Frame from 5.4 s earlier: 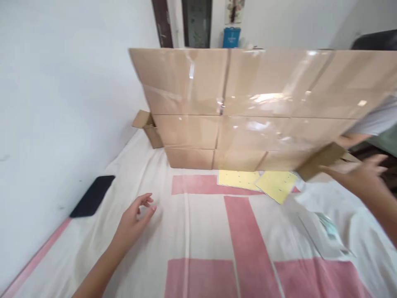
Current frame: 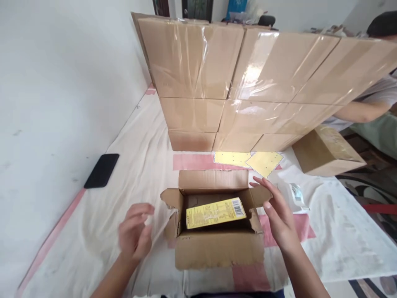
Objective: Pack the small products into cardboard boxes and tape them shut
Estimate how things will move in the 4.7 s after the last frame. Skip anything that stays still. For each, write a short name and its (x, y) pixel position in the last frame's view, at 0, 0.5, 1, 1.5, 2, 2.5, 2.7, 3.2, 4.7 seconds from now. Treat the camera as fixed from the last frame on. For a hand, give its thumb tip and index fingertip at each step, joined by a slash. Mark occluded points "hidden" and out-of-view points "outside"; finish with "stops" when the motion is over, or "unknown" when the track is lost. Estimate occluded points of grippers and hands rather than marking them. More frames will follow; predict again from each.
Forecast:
small cardboard box with torn flaps: (216, 219) (214, 216) (209, 215) (233, 209) (234, 207) (229, 207) (229, 207) (229, 207) (228, 199)
yellow product carton: (215, 214) (221, 206) (232, 200) stops
left hand: (146, 216)/(145, 210) (215, 216)/(225, 196) (183, 201)/(184, 184) (193, 222)/(195, 195) (209, 200)/(218, 192) outside (316, 241)/(317, 215) (303, 214)/(299, 188) unknown
right hand: (263, 202)/(263, 181) (286, 244)/(301, 227) (253, 215)/(252, 193) (286, 220)/(263, 194) (286, 217)/(269, 198) (307, 202)/(303, 207) (302, 202)/(304, 207) (307, 218)/(310, 226) (280, 231)/(268, 219)

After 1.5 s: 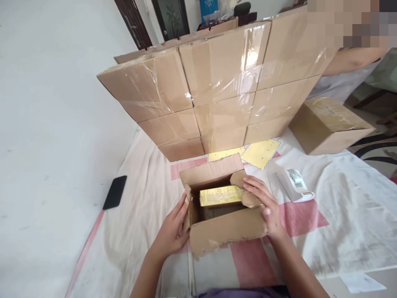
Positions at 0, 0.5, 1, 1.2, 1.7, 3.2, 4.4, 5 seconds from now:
small cardboard box with torn flaps: (222, 207) (223, 205) (220, 205) (220, 205) (220, 205) (218, 198) (219, 193) (222, 193)
left hand: (188, 225)/(185, 200) (195, 202)/(202, 193) (302, 297)/(314, 296) (321, 227)/(316, 197) (308, 199)/(297, 171) unknown
right hand: (263, 210)/(242, 187) (266, 206)/(248, 189) (308, 185)/(306, 191) (302, 185)/(306, 191) (313, 202)/(319, 211) (261, 222)/(247, 211) (245, 174)/(242, 160) (244, 187)/(240, 179)

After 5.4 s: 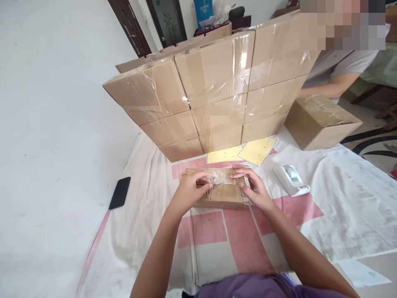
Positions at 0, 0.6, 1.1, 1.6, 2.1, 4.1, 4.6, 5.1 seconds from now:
small cardboard box with torn flaps: (218, 189) (213, 188) (214, 187) (332, 211) (332, 144) (309, 110) stops
small open brown cardboard box: hidden (132, 138) (132, 138) (132, 138) (132, 138) (204, 193) (199, 181) (243, 229)
blue printed product packet: hidden (151, 145) (151, 145) (151, 145) (151, 145) (202, 246) (325, 290) (232, 216)
left hand: (211, 183)/(215, 176) (230, 184)/(234, 160) (231, 176)/(233, 168) (173, 171)/(163, 158) (142, 192)/(131, 184) (180, 226)/(185, 205) (197, 224)/(189, 210) (188, 240)/(190, 248)
right hand: (239, 181)/(236, 171) (239, 183)/(235, 172) (246, 187)/(240, 167) (358, 250)/outside (328, 165)/(393, 155) (215, 241)/(214, 240) (285, 259)/(270, 241) (241, 206)/(237, 200)

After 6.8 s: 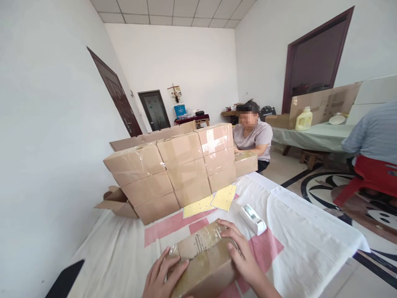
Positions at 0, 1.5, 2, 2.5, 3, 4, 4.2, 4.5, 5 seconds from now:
left hand: (186, 291)/(186, 263) (204, 267)/(204, 251) (278, 244)/(253, 213) (271, 234)/(246, 207) (270, 232)/(245, 207) (271, 235)/(250, 209) (269, 233)/(251, 211) (267, 232)/(250, 210) (267, 230)/(251, 211)
right hand: (227, 243)/(221, 241) (253, 213)/(254, 213) (249, 207)/(248, 205) (257, 211)/(257, 212) (261, 221)/(267, 232) (272, 225)/(271, 230) (269, 229)/(271, 237) (268, 229)/(271, 238) (275, 233)/(270, 233)

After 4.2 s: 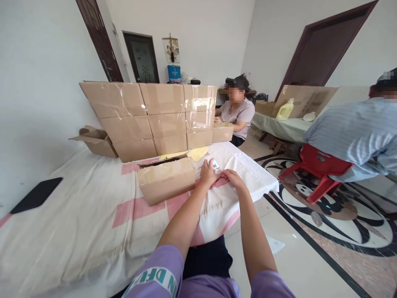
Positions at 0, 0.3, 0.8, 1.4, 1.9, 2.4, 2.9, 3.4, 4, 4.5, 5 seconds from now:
left hand: (222, 174)/(213, 160) (221, 174)/(213, 159) (221, 172)/(214, 160) (217, 174)/(216, 164) (217, 174)/(216, 164) (216, 176)/(217, 165) (218, 177)/(217, 166) (218, 177)/(217, 166) (216, 175)/(220, 170) (217, 175)/(219, 170) (216, 175)/(218, 173)

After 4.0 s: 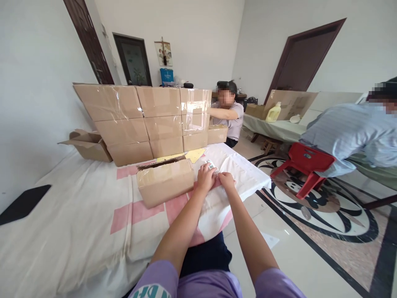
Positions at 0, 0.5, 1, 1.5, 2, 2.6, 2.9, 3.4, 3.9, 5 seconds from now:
left hand: (213, 175)/(217, 170) (214, 175)/(216, 171) (214, 175)/(215, 173) (214, 175)/(215, 173) (213, 175)/(216, 172) (217, 173)/(221, 175) (214, 172)/(216, 174) (217, 172)/(219, 175) (217, 175)/(219, 173) (194, 201)/(195, 197)

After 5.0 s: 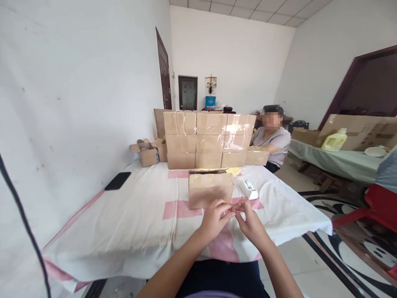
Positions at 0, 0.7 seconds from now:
left hand: (235, 213)/(236, 209) (207, 211)/(210, 211)
right hand: (235, 210)/(236, 208) (214, 211)/(213, 208)

